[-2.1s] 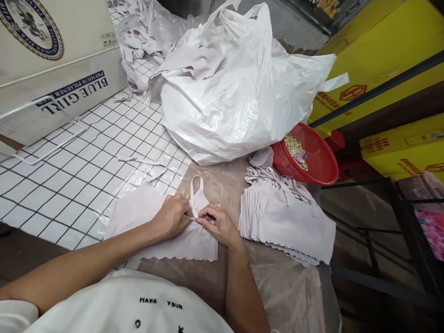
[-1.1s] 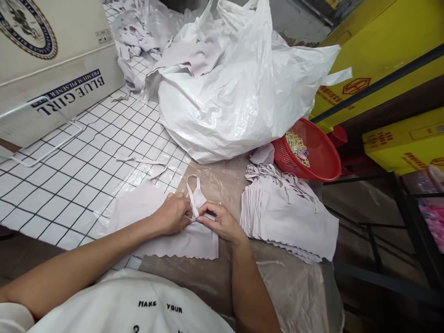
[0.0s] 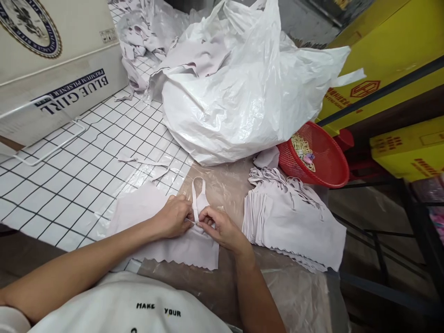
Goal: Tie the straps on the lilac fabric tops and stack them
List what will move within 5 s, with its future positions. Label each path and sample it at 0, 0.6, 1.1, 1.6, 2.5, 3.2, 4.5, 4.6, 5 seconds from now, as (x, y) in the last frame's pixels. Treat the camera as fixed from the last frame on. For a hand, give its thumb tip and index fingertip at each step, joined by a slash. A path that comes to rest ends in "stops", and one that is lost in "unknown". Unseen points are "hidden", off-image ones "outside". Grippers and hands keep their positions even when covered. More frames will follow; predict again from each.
lilac fabric top with straps: (166, 242) (167, 241) (166, 243) (166, 244) (155, 230) (157, 224) (149, 238) (148, 236) (154, 230)
left hand: (189, 222)/(189, 226) (190, 220)/(187, 222) (192, 221)/(189, 222) (195, 220)/(191, 218) (150, 180)/(148, 181) (143, 179)/(146, 180) (147, 199)/(152, 203) (151, 194)/(158, 190) (144, 207)/(154, 196)
right hand: (197, 222)/(201, 224) (195, 217)/(201, 219) (196, 216)/(201, 215) (202, 226)/(201, 216) (139, 168)/(147, 176) (155, 272)/(135, 261) (156, 189)/(162, 183) (149, 189)/(157, 192) (151, 187)/(158, 191)

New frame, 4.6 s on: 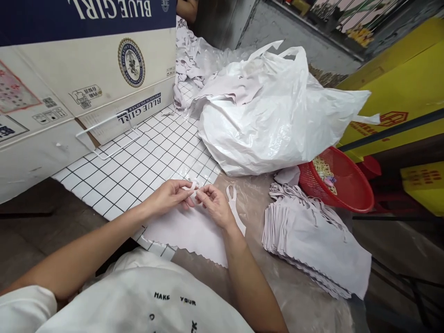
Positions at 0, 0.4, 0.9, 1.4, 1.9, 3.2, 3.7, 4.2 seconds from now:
lilac fabric top with straps: (191, 228) (192, 225) (192, 228) (192, 228) (191, 229) (221, 260) (385, 185) (380, 233)
left hand: (198, 193)/(197, 192) (183, 205)/(191, 196) (183, 207)/(186, 208) stops
right hand: (196, 189)/(197, 193) (195, 188)/(196, 193) (193, 204)/(195, 209) (194, 209)/(194, 211) (188, 204)/(193, 211) (325, 289)/(316, 273) outside (428, 258)/outside

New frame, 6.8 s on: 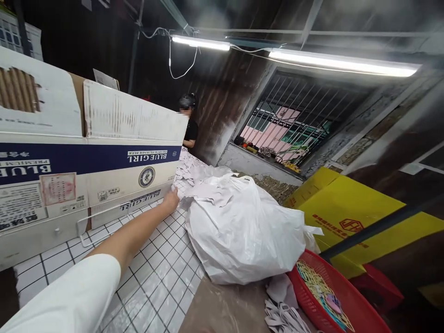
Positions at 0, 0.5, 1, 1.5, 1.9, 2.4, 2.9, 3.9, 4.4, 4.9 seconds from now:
lilac fabric top with straps: hidden hidden (182, 187) (198, 185) outside outside outside outside outside outside
left hand: (183, 198)/(182, 192) (179, 207)/(179, 202) (175, 205)/(183, 196) (185, 209)/(183, 191) (141, 318)/(131, 299) (145, 296)/(134, 294) outside (154, 304)/(170, 300) (175, 314)/(180, 328) outside/(179, 316)

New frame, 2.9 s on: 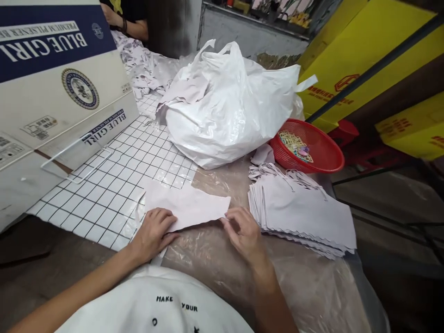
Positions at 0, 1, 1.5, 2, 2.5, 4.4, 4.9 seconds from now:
lilac fabric top with straps: (186, 205) (194, 208) (196, 201) (198, 199) (196, 203) (180, 221) (183, 225)
left hand: (174, 228)/(178, 221) (159, 194)/(173, 188) (175, 192)/(182, 198) (180, 202)/(183, 193) (188, 199)/(190, 197) (137, 233)/(133, 229) (132, 236)/(133, 226)
right hand: (224, 217)/(224, 222) (231, 202)/(234, 204) (181, 216)/(180, 205) (187, 211)/(194, 194) (201, 197)/(196, 197) (224, 245)/(218, 234) (239, 244)/(237, 242)

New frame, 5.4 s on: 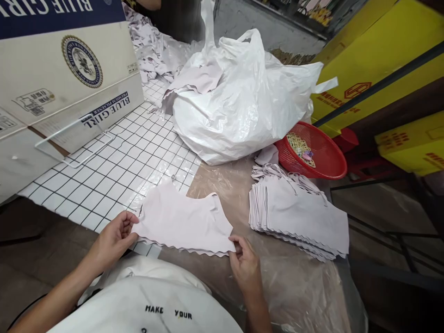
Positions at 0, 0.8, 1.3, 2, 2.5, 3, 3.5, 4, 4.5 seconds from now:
lilac fabric top with straps: (182, 221) (188, 232) (183, 250) (194, 230) (240, 130) (252, 125) (139, 189) (187, 213) (183, 221)
left hand: (138, 232)/(136, 224) (146, 233)/(141, 225) (136, 216)/(114, 219) (146, 187)/(137, 187) (165, 49)/(162, 27) (177, 37)/(172, 17) (226, 104)/(223, 97) (149, 218)/(146, 222) (140, 227)/(124, 230)
right hand: (231, 248)/(227, 240) (245, 256)/(239, 252) (254, 250)/(251, 239) (268, 228)/(267, 225) (357, 125)/(374, 116) (374, 127)/(402, 112) (146, 235)/(145, 224) (233, 238)/(230, 241) (230, 243)/(237, 255)

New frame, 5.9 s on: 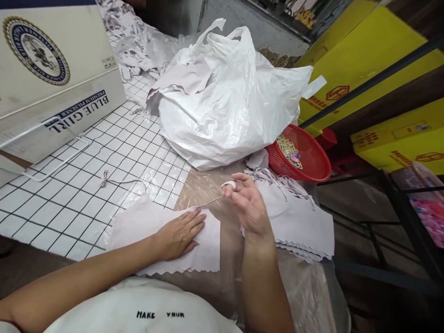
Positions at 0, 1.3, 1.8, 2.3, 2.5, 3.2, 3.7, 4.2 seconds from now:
lilac fabric top with straps: (166, 240) (169, 245) (176, 245) (178, 247) (178, 248) (178, 249) (166, 240) (166, 241)
left hand: (197, 244)/(205, 224) (214, 213)/(205, 206) (209, 207)/(203, 202) (208, 207)/(203, 202) (208, 207)/(202, 203) (204, 212)/(199, 209) (188, 223)/(189, 223) (189, 224)/(191, 223)
right hand: (228, 192)/(230, 179) (198, 227)/(211, 233) (228, 288)/(220, 294) (236, 268)/(230, 270) (236, 275)/(229, 265) (234, 256)/(234, 250) (200, 217)/(204, 217) (199, 222)/(203, 222)

